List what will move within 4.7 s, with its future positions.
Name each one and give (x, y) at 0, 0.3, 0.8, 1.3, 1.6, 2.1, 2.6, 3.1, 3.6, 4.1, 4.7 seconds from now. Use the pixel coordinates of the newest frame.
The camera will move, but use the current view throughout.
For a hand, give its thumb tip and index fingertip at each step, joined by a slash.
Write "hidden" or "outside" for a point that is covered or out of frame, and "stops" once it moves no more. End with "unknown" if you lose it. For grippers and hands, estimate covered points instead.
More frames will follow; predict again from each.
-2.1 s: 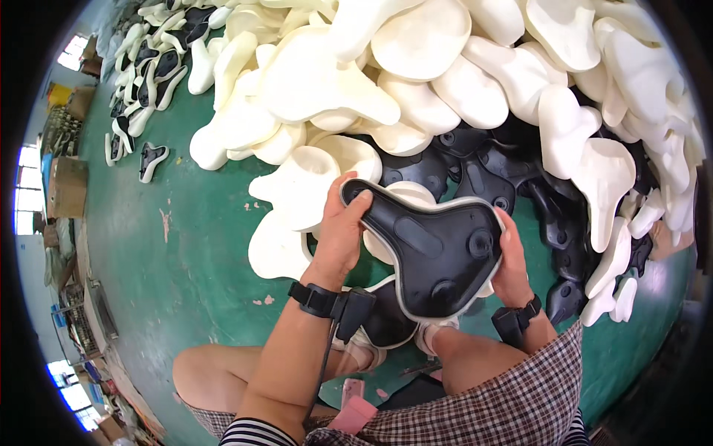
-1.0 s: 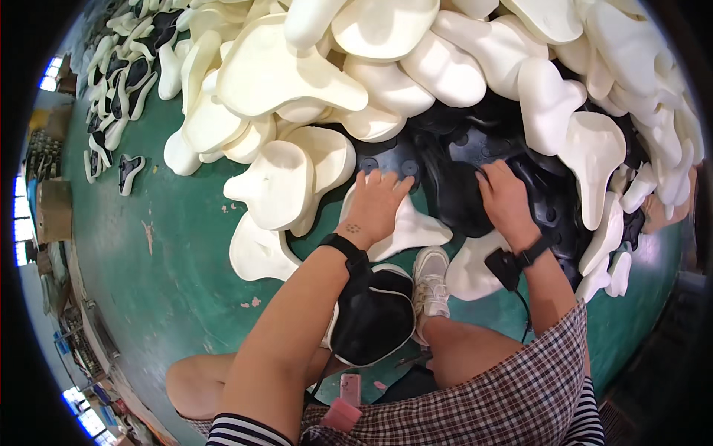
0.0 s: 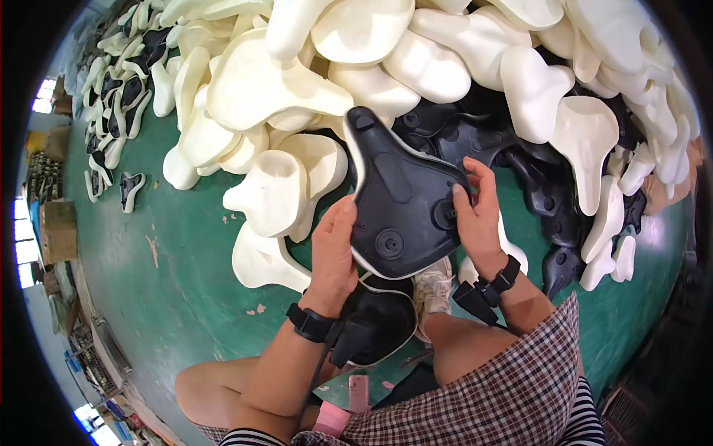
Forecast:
white foam saddle pad: (362, 212) (353, 249) (348, 278) (358, 281) (327, 316) (320, 323) (320, 323) (320, 323) hidden hidden hidden
black plastic saddle shell: (403, 206) (394, 242) (379, 271) (383, 255) (368, 316) (358, 330) stops
white foam saddle pad: (509, 254) (509, 254) (509, 254) (509, 254) (485, 259) (460, 220) (374, 167) stops
white foam saddle pad: (271, 193) (271, 193) (271, 193) (271, 193) (271, 193) (271, 193) (269, 192) (291, 195) (369, 229) (373, 182) (350, 258)
black plastic saddle shell: (470, 143) (470, 143) (470, 143) (470, 143) (470, 143) (470, 143) (466, 152) (451, 227) (495, 179) (417, 209) (381, 244)
left hand: (345, 201)/(366, 194) (343, 208)/(341, 201) (335, 202)/(314, 180) (303, 211)/(293, 197) (316, 255)/(315, 244) (256, 216)/(259, 226) (268, 224)/(269, 230) (258, 237)/(262, 215) (321, 245)/(325, 217) (345, 202)/(368, 196) (333, 192)/(312, 160)
right hand: (457, 187)/(467, 164) (445, 209)/(444, 194) (440, 232)/(437, 209) (450, 196)/(425, 191) (479, 208)/(491, 196) (476, 184)/(470, 164) (473, 168)/(486, 167) (476, 196)/(488, 183) (541, 183)/(542, 168) (456, 187)/(458, 169) (449, 218)/(450, 192)

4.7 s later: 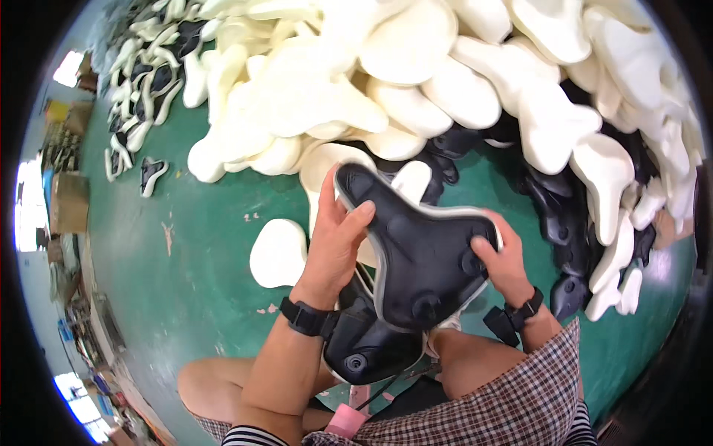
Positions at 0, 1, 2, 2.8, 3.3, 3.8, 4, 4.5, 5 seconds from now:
white foam saddle pad: (410, 182) (410, 182) (382, 211) (352, 201) (401, 266) (403, 290) (403, 268) (402, 221) (405, 195)
white foam saddle pad: (379, 268) (361, 286) (330, 325) (330, 325) hidden hidden hidden hidden hidden
black plastic saddle shell: (423, 256) (408, 267) (382, 340) stops
black plastic saddle shell: hidden hidden hidden (491, 237) (498, 239) (451, 253) (451, 256) (473, 182) (438, 222)
white foam saddle pad: hidden hidden hidden hidden (471, 152) (471, 152) (535, 166) (515, 184) (493, 203)
left hand: (370, 204)/(350, 170) (328, 207)/(323, 189) (354, 224)/(345, 204) (293, 212)/(306, 204) (374, 220)/(378, 217) (398, 207)/(407, 195) (442, 194)/(444, 179) (371, 189)/(387, 187) (397, 202)/(415, 200)
right hand: (473, 240)/(475, 215) (472, 221)/(451, 216) (484, 280)/(485, 253) (504, 217)/(522, 206) (540, 202)/(535, 188) (507, 200)/(498, 191) (529, 230)/(532, 207) (520, 205)/(517, 187) (479, 210)/(478, 196)

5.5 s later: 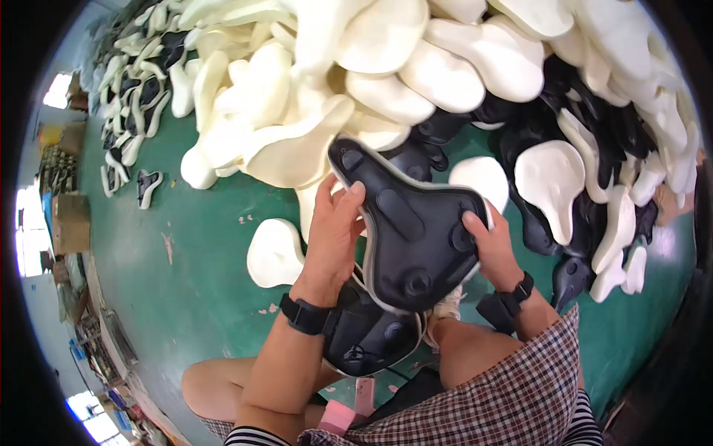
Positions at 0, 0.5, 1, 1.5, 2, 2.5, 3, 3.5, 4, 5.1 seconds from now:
black saddle shell with white foam: hidden hidden hidden hidden hidden hidden hidden (392, 210) (425, 222) hidden
white foam saddle pad: (370, 245) (363, 274) (366, 306) (357, 291) (351, 275) (286, 294) (327, 308) (343, 323) (358, 311) hidden
black plastic saddle shell: (418, 240) (408, 261) (399, 277) (391, 265) (393, 252) (339, 275) (370, 292) (384, 312) (403, 305) hidden
white grooved foam saddle pad: (421, 203) (421, 203) (421, 203) (421, 203) (421, 203) (421, 203) (420, 228) (391, 223) (347, 217) (347, 217)
left hand: (361, 186)/(354, 173) (331, 181)/(333, 170) (287, 183)/(314, 188) (266, 188)/(301, 186) (304, 182)/(300, 169) (262, 221)/(261, 216) (298, 257)/(308, 253) (333, 281)/(345, 289) (363, 277)/(377, 284) (71, 151)/(101, 112)
right hand: (467, 213)/(460, 199) (464, 239)/(457, 208) (459, 246)/(448, 211) (450, 235)/(445, 206) (449, 231)/(448, 196) (451, 219)/(451, 229) (450, 230)/(455, 225) (432, 259)/(416, 239) (474, 208)/(459, 194) (403, 115)/(391, 82)

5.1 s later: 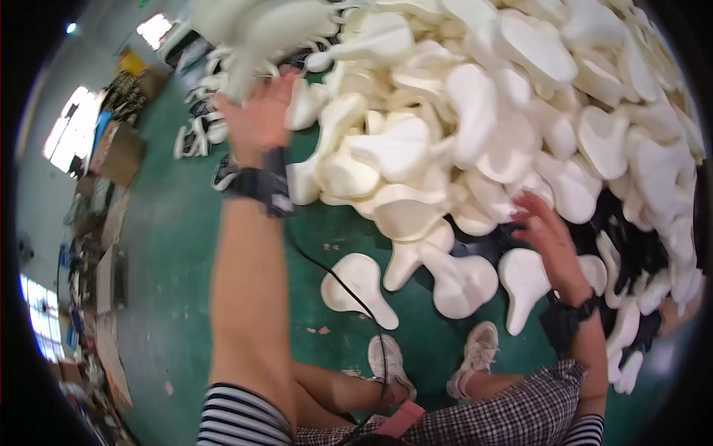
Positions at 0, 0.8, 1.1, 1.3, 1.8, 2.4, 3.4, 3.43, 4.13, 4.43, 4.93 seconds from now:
white grooved foam saddle pad: (459, 281) (456, 307) (391, 201) (264, 19) hidden hidden hidden hidden hidden hidden hidden
white foam saddle pad: (355, 285) (355, 285) (355, 285) (355, 285) (358, 285) (395, 230) (441, 293) (440, 291) (415, 275) (407, 268) (425, 234)
black plastic saddle shell: (477, 245) (477, 245) (477, 245) (477, 245) (477, 245) (477, 245) (500, 257) (508, 257) (472, 282) (488, 292) (449, 240)
left hand: (234, 93)/(274, 82) (445, 279)/(440, 283) (323, 178)/(330, 185) (262, 161)/(262, 157) (383, 317)/(393, 303) (353, 183)/(326, 178) (421, 303)/(416, 290) (420, 304)/(416, 291) (400, 276)/(395, 266) (390, 271)/(386, 262) (424, 233)/(435, 237)
right hand: (537, 224)/(528, 199) (480, 323)/(484, 304) (498, 325)/(497, 306) (493, 370)/(492, 365) (461, 370)/(463, 368) (498, 354)/(497, 353) (508, 271)/(525, 259) (517, 272)/(536, 256) (489, 285)/(495, 278) (504, 301)/(505, 292) (478, 232)/(476, 224)

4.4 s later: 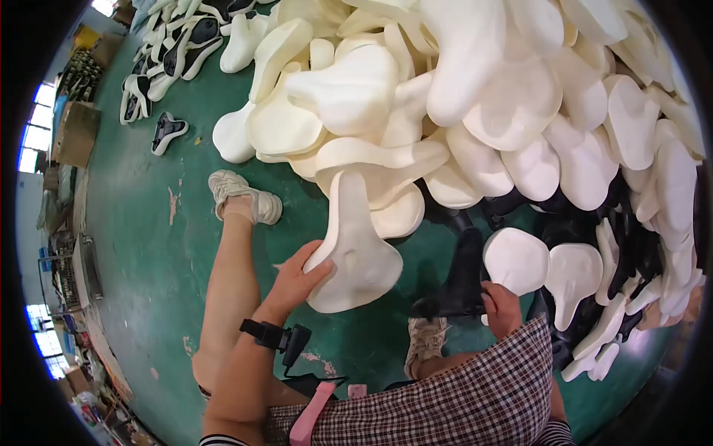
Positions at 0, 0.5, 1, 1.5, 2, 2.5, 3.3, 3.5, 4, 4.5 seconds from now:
white foam saddle pad: (354, 256) (373, 221) (370, 261) (371, 281) (370, 293) (376, 295) (409, 238) (411, 258) (401, 250) (401, 250)
black plastic saddle shell: (460, 288) (408, 232) (420, 237) (412, 273) (409, 279) (410, 278) (431, 271) (436, 283) (426, 268) (426, 268)
cream foam saddle pad: (398, 212) (398, 212) (398, 212) (398, 212) (398, 212) (398, 212) (398, 212) (398, 212) (398, 212) (333, 249)
black plastic saddle shell: hidden hidden hidden hidden hidden hidden (508, 204) (508, 204) (501, 205) (497, 274)
left hand: (332, 264)/(329, 247) (370, 223)/(390, 220) (377, 227)/(374, 203) (361, 196)/(353, 185) (323, 187)/(350, 197) (317, 195)/(347, 209) (363, 256)/(363, 248) (392, 286)/(375, 289) (376, 233)/(387, 250) (332, 264)/(324, 262)
right hand: (480, 294)/(482, 282) (452, 219)/(448, 207) (470, 231)/(465, 219) (461, 258)/(458, 238) (460, 260)/(452, 243) (466, 256)/(456, 242) (482, 235)/(465, 233) (474, 241)/(466, 244) (508, 204)/(508, 210) (511, 290)/(514, 274)

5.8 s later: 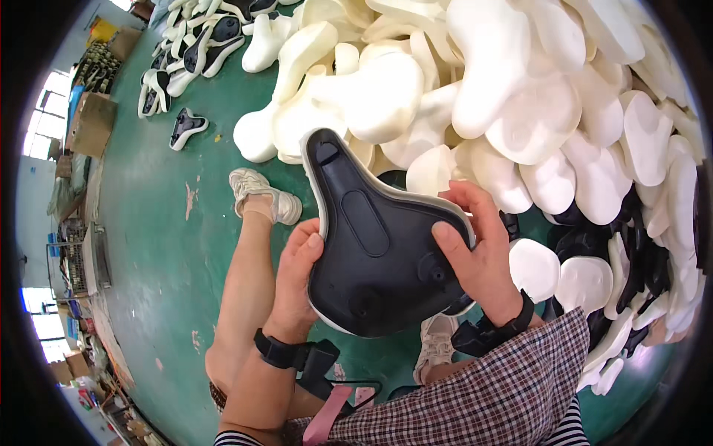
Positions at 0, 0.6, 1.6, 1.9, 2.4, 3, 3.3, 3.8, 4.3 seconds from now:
cream foam saddle pad: (320, 212) (331, 192) (402, 224) (400, 221) (414, 205) (409, 214) (410, 214) (328, 262) (383, 313)
black plastic saddle shell: (379, 251) (395, 250) (422, 264) (418, 259) (434, 245) (425, 252) (425, 253) (335, 298) (354, 314)
cream foam saddle pad: (431, 173) (431, 173) (431, 173) (431, 173) (431, 173) (431, 173) (431, 173) (431, 173) (386, 248)
left hand: (313, 232)/(332, 222) (272, 196)/(258, 161) (304, 208)/(338, 202) (313, 202)/(338, 197) (358, 211)/(345, 191) (326, 206)/(339, 202) (355, 215)/(345, 200) (288, 253)/(292, 239) (361, 246)/(346, 213)
right hand: (436, 228)/(453, 189) (519, 208)/(484, 167) (495, 237)/(474, 216) (493, 234)/(478, 208) (505, 218)/(478, 204) (495, 222)/(473, 213) (494, 225)/(474, 216) (467, 240)/(465, 242) (430, 264)/(429, 234)

